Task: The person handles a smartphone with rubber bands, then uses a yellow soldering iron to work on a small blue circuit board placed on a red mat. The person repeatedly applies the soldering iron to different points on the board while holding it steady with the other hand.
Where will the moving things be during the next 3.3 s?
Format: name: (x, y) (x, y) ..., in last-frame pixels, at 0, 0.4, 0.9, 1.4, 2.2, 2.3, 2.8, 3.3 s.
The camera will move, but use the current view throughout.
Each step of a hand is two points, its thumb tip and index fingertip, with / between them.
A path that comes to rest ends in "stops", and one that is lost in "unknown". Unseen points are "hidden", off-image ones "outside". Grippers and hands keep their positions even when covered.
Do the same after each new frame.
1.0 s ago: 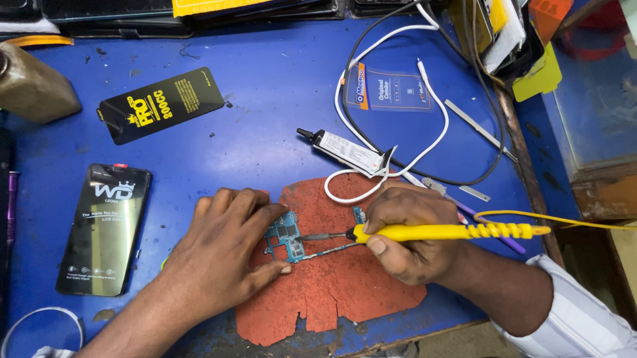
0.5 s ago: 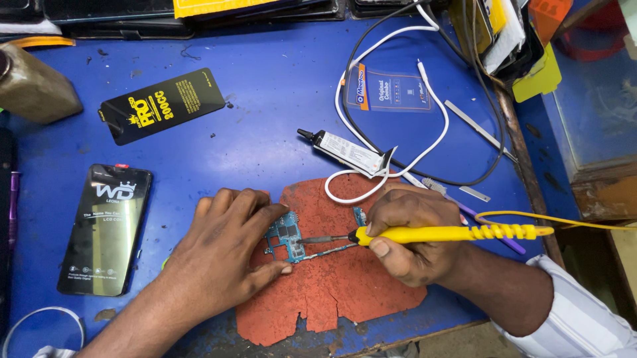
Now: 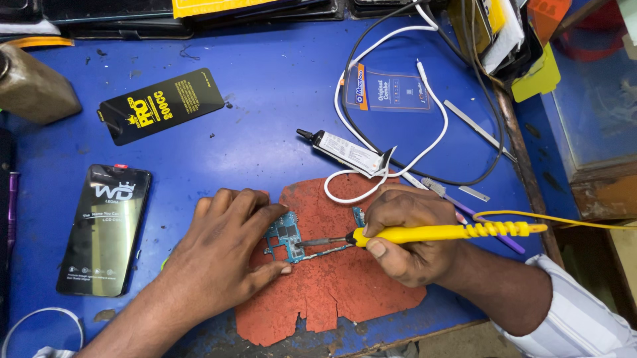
right hand: (371, 239)/(375, 230) (372, 241)/(378, 230) (372, 240)/(377, 229) (372, 242)/(377, 232) (380, 236)/(394, 224) (379, 237)/(394, 224) (375, 239)/(389, 224) (371, 240)/(384, 228)

